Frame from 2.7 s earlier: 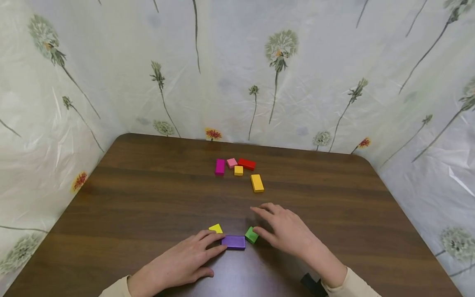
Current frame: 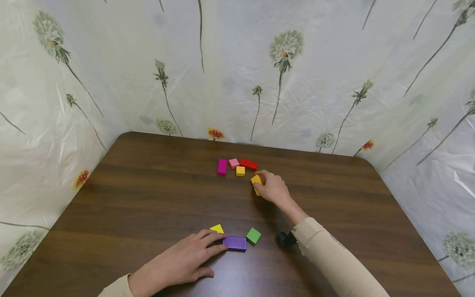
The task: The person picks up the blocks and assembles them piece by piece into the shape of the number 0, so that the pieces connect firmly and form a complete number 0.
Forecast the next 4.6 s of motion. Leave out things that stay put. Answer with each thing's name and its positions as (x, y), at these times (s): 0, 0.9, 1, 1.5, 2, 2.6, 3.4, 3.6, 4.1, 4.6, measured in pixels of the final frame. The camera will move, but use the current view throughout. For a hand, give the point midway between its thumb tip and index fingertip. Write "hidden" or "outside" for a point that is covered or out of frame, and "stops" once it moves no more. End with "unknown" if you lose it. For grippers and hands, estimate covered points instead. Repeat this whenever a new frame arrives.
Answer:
long orange-yellow rectangular block: (257, 184) (258, 188) (258, 187) (259, 190) (260, 197) (258, 204) (257, 210) stops
right hand: (264, 177) (268, 181) (269, 180) (270, 183) (270, 190) (268, 196) (266, 203) (266, 205) stops

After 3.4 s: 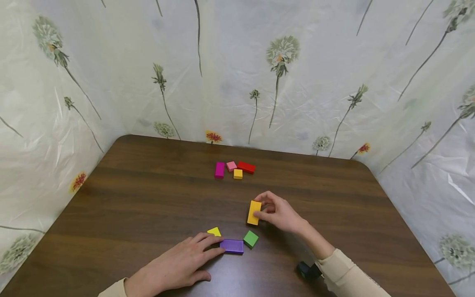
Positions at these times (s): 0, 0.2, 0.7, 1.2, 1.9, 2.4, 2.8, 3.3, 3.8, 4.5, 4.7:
right hand: (263, 206) (263, 208) (263, 210) (263, 210) (262, 213) (262, 214) (263, 212) (258, 235) (248, 257) stops

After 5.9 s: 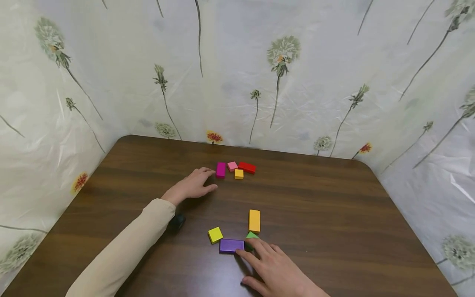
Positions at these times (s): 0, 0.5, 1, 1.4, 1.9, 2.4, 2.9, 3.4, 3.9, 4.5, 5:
magenta rectangular block: (221, 170) (221, 169) (221, 170) (222, 171) (219, 173) (220, 175) (223, 176) (223, 177) (222, 179) (216, 187) (212, 195)
left hand: (226, 178) (230, 165) (232, 166) (233, 167) (232, 170) (233, 171) (235, 171) (236, 172) (235, 174) (228, 182) (225, 190)

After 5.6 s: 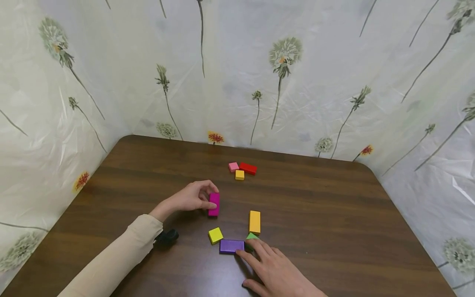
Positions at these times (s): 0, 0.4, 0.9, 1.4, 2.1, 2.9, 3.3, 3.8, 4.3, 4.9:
magenta rectangular block: (214, 205) (215, 209) (217, 210) (216, 212) (216, 215) stops
left hand: (227, 198) (228, 202) (230, 203) (229, 205) (228, 209) (228, 210) (226, 207) (230, 242) (233, 257) (231, 259)

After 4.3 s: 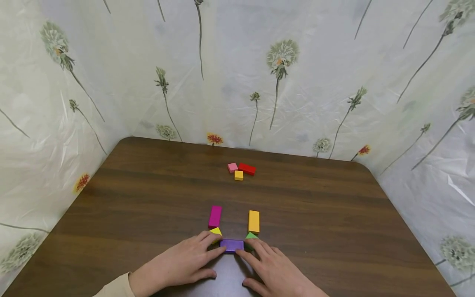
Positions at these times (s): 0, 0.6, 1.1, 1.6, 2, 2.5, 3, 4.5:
right hand: (247, 261) (252, 243) (268, 200) (268, 184) (262, 180) (252, 174) (248, 172) (248, 176)

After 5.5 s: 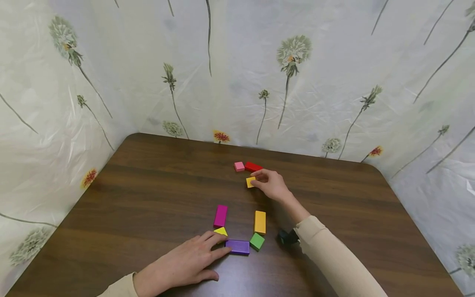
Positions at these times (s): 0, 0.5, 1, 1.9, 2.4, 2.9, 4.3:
small orange-yellow square block: (251, 182) (254, 188) (255, 193) (256, 200) (258, 203) stops
right hand: (260, 178) (263, 183) (265, 188) (264, 195) (265, 199) stops

